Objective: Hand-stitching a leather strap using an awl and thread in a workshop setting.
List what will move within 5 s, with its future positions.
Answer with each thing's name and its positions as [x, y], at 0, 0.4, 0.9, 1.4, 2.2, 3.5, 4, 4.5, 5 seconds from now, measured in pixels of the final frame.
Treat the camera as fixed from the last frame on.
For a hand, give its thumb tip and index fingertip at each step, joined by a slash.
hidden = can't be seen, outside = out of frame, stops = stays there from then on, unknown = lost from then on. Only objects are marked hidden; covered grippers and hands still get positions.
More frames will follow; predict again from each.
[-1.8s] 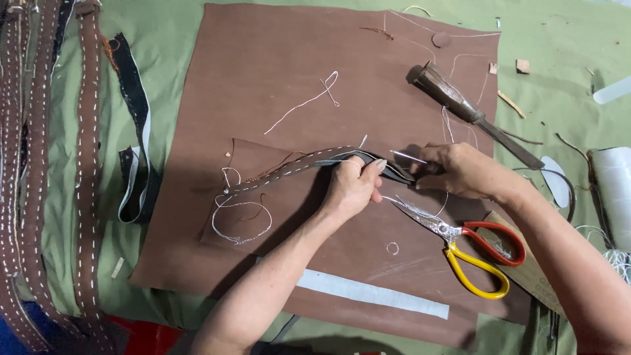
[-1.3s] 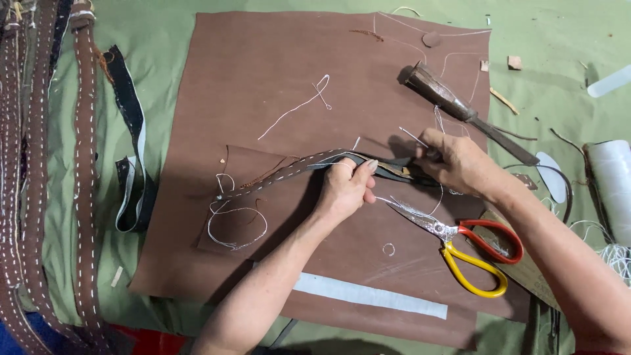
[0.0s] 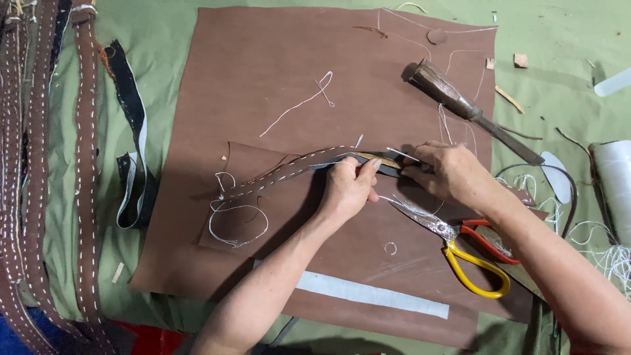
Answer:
brown leather strap with white stitching: [385, 163] [376, 161] [374, 161] [373, 157] [393, 144] [412, 153] [406, 152] [403, 151] [409, 156]
wooden-handled stitching awl: [419, 162] [411, 159] [401, 175] [404, 146] [429, 137] [448, 146] [433, 144] [432, 144] [376, 187]
white stitching thread: [390, 200] [390, 200] [386, 198] [386, 197] [377, 195] [352, 161] [358, 165] stops
left hand: [374, 164]/[375, 180] [376, 165]/[375, 181] [377, 166]/[377, 181] [375, 170]/[378, 184] [364, 159]/[371, 165] [350, 142]/[349, 155] [354, 153]/[358, 159] [359, 150]/[356, 155] [355, 149]/[354, 161]
right hand: [404, 174]/[407, 164] [398, 179]/[397, 153] [396, 179]/[403, 178] [379, 166]/[384, 160] [411, 156]/[414, 142] [428, 163]/[439, 164] [418, 161]/[423, 150] [419, 159]/[425, 148] [376, 188]/[361, 188]

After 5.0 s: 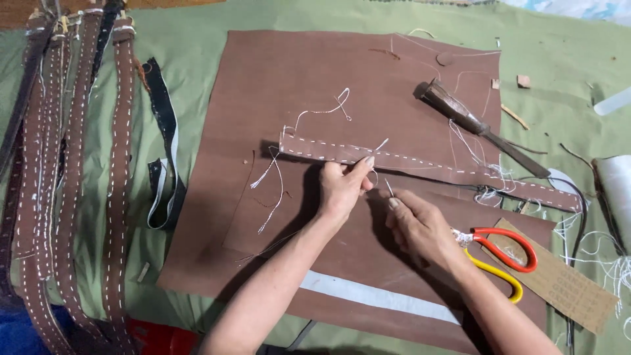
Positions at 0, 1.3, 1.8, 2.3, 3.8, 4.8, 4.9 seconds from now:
brown leather strap with white stitching: [424, 170] [431, 170] [429, 175] [423, 183] [432, 210] [426, 201] [428, 201]
wooden-handled stitching awl: [393, 197] [402, 198] [419, 194] [419, 200] [405, 214] [393, 212] [395, 215]
white stitching thread: [375, 177] [399, 183] [408, 189] [412, 193] hidden [386, 229] [389, 224]
left hand: [372, 162]/[370, 173] [399, 166]/[396, 186] [410, 176]/[408, 192] [411, 178]/[414, 204] [403, 193]/[403, 221] [386, 183]/[383, 210] [387, 182]/[385, 212]
right hand: [393, 199]/[379, 199] [406, 192]/[399, 178] [431, 173]/[407, 183] [426, 184]/[406, 198] [423, 196]/[402, 223] [414, 199]/[386, 230] [421, 190]/[377, 227]

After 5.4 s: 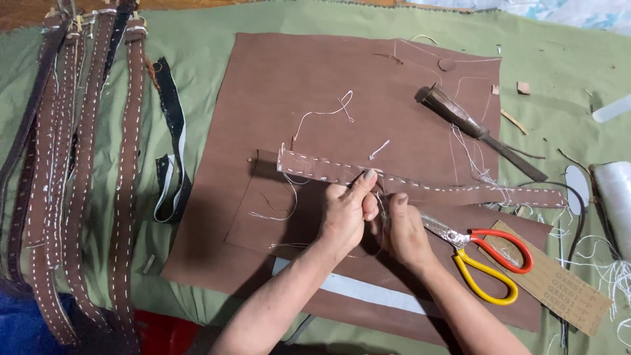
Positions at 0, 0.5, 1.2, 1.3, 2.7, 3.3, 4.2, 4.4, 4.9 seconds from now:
brown leather strap with white stitching: [419, 193] [414, 190] [427, 185] [429, 184] [432, 208] [430, 201] [432, 211] [431, 207] [435, 203]
wooden-handled stitching awl: [385, 209] [382, 218] [397, 213] [396, 219] [388, 223] [389, 224] [390, 226] [390, 223] [396, 222]
white stitching thread: [380, 212] [377, 211] [376, 234] [369, 241] [386, 197] [390, 201] [396, 206] [390, 207] [376, 208]
left hand: [375, 172]/[374, 199] [370, 169]/[370, 189] [393, 191]/[388, 195] [406, 208]/[391, 200] [389, 182]/[387, 184] [410, 214]/[409, 222] [395, 183]/[386, 193] [403, 196]/[398, 205] [369, 212]/[369, 218]
right hand: [403, 188]/[370, 227] [397, 192]/[364, 230] [413, 183]/[379, 209] [412, 186]/[379, 204] [401, 199]/[373, 223] [402, 198]/[386, 224] [402, 201]/[374, 221] [405, 205]/[385, 226] [415, 196]/[379, 220]

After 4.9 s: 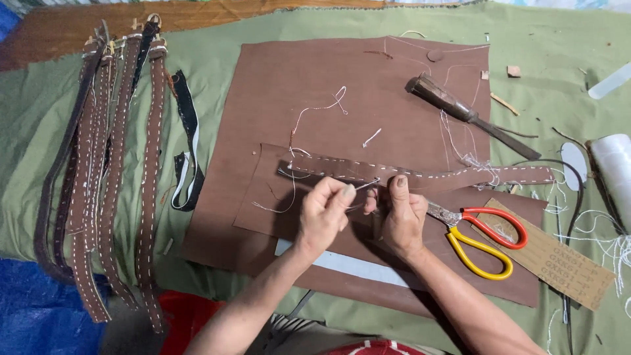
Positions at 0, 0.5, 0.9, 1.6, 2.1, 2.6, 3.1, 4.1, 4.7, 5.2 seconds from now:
brown leather strap with white stitching: [420, 181] [420, 178] [416, 183] [411, 188] [420, 183] [412, 183] [406, 182] [390, 172] [386, 163] [390, 164]
wooden-handled stitching awl: [385, 201] [387, 196] [381, 202] [372, 205] [374, 202] [376, 198] [369, 203] [357, 196] [358, 198] [368, 203]
white stitching thread: [363, 186] [368, 192] [368, 188] [359, 177] [364, 184] [371, 193] [360, 190] [352, 177] [344, 200] [345, 205]
left hand: [356, 190]/[357, 196] [343, 194]/[352, 215] [358, 195]/[351, 193] [346, 166]/[350, 166] [393, 190]/[387, 193] [388, 236]/[381, 239] [354, 177]/[355, 196] [338, 155]/[339, 172] [329, 152]/[334, 170] [334, 154]/[339, 168]
right hand: [401, 175]/[369, 200] [403, 170]/[374, 197] [395, 176]/[370, 200] [382, 181]/[358, 209] [396, 186]/[379, 210] [386, 179]/[370, 209] [373, 177]/[361, 213] [353, 201]/[354, 200] [356, 199]/[350, 194] [364, 188]/[361, 195]

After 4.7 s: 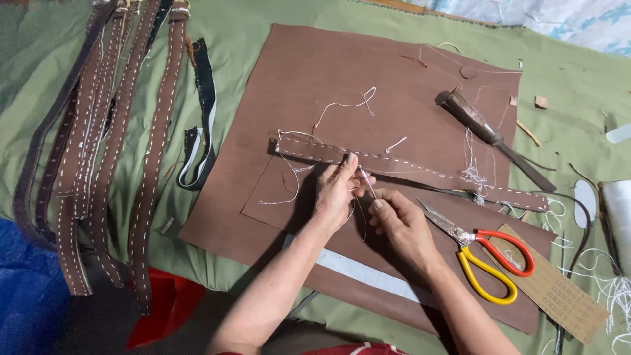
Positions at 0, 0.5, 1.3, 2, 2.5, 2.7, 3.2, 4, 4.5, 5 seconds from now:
brown leather strap with white stitching: [411, 172] [415, 172] [410, 172] [408, 169] [402, 160] [404, 163] [407, 169] stops
left hand: [355, 151]/[355, 169] [360, 153]/[360, 168] [354, 153]/[354, 171] [348, 150]/[349, 167] [341, 146]/[349, 159] [344, 149]/[353, 162] [359, 156]/[358, 174] [347, 154]/[353, 170] [351, 155]/[355, 170] [359, 150]/[362, 170]
right hand: [377, 203]/[369, 197] [385, 193]/[379, 200] [369, 209]/[386, 196] [373, 203]/[362, 204] [381, 209]/[375, 208] [379, 209]/[374, 206] [361, 190]/[372, 183] [372, 207]/[370, 195] [369, 205]/[368, 198] [370, 198]/[368, 189]

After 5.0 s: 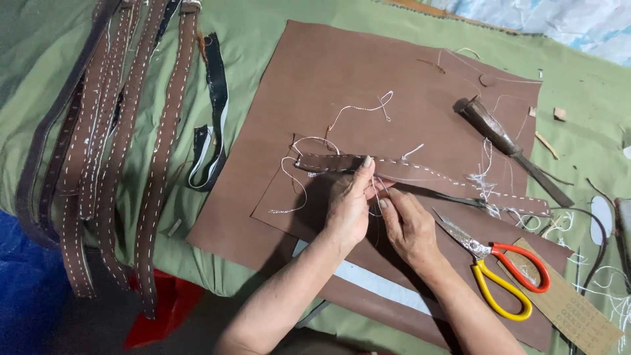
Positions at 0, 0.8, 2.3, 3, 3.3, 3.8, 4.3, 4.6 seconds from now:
brown leather strap with white stitching: [422, 177] [435, 194] [438, 193] [447, 200] [448, 200] [441, 187] [448, 193] [457, 195]
wooden-handled stitching awl: [387, 197] [414, 215] [428, 211] [427, 217] [425, 217] [412, 215] [412, 219] [414, 214]
white stitching thread: [376, 196] [429, 215] [428, 209] [426, 217] [423, 213] [409, 206] [409, 201] [402, 195]
left hand: [374, 152]/[375, 172] [424, 180]/[417, 207] [431, 175]/[434, 199] [427, 189]/[428, 214] [423, 187]/[423, 213] [406, 175]/[407, 210] [419, 197]/[405, 208] [402, 196]/[404, 200]
right hand: [383, 201]/[381, 192] [439, 202]/[418, 210] [443, 189]/[427, 170] [436, 196]/[424, 200] [441, 194]/[419, 211] [434, 195]/[408, 214] [433, 192]/[407, 225] [431, 190]/[401, 217]

